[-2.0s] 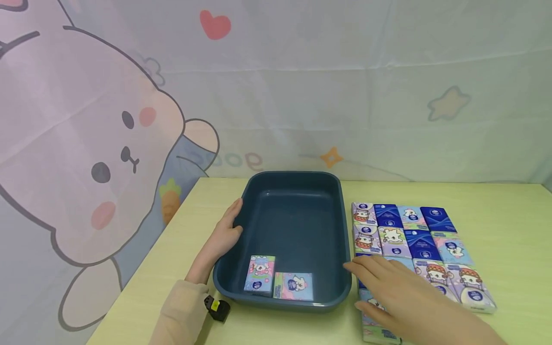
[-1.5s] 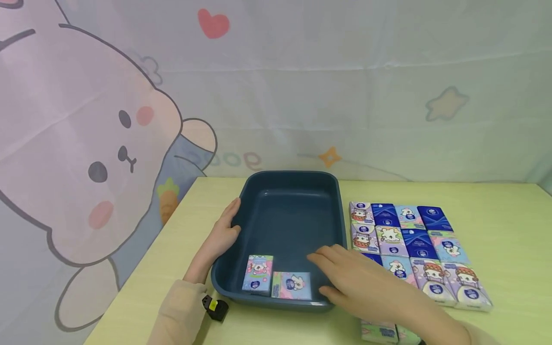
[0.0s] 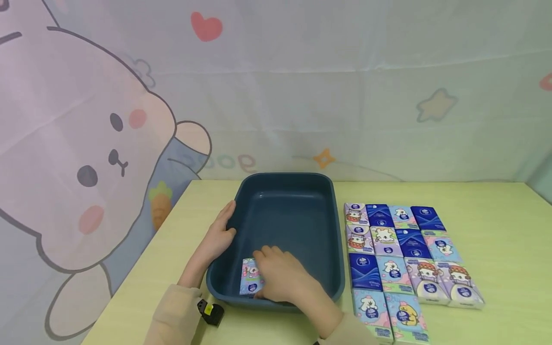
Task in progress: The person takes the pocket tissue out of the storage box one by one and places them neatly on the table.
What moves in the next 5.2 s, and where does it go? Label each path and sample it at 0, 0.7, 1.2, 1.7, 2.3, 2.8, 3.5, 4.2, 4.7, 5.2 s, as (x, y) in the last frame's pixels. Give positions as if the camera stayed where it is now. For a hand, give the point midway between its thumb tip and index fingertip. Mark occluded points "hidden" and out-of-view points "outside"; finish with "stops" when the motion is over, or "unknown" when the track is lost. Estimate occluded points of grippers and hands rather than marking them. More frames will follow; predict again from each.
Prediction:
blue tissue pack with pink floral cartoon: (253, 276) (252, 277) (254, 269) (268, 266) (293, 271) (320, 269) (358, 280) (394, 299) (421, 307) (444, 314)
right hand: (255, 271) (255, 272) (257, 264) (268, 257) (292, 263) (314, 263) (345, 268) (376, 287) (402, 295) (421, 299)

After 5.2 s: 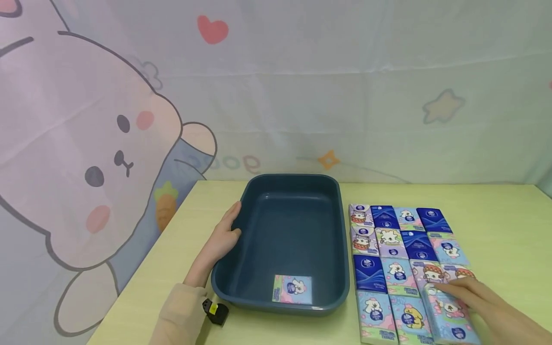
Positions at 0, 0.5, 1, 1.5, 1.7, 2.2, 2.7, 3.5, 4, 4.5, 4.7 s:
blue tissue pack with pink floral cartoon: (450, 317) (457, 325) (450, 326) (450, 327) (450, 326) (450, 325) (449, 326) (446, 333) stops
right hand: (426, 302) (434, 309) (426, 315) (424, 316) (424, 317) (424, 317) (424, 317) (419, 317) (392, 301) (361, 286) (345, 275)

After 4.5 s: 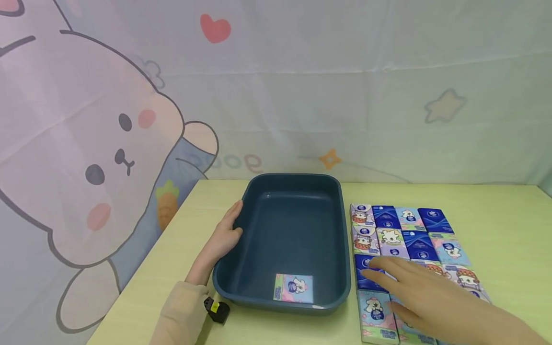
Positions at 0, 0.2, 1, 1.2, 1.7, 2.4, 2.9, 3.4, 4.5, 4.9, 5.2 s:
blue tissue pack with white puppy cartoon: (293, 288) (293, 288) (293, 288) (293, 288) (293, 288) (293, 294) (299, 287) (324, 261) (373, 276) (391, 283) (409, 290)
right hand: (362, 286) (346, 275) (309, 268) (300, 270) (286, 276) (283, 283) (293, 273) (314, 253) (356, 267) (372, 274) (385, 281)

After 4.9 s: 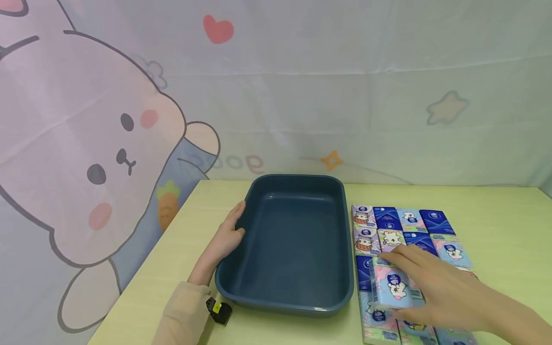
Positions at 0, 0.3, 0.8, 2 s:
blue tissue pack with white puppy cartoon: (392, 284) (410, 291) (443, 308) hidden
right hand: (373, 275) (386, 282) (415, 295) unknown

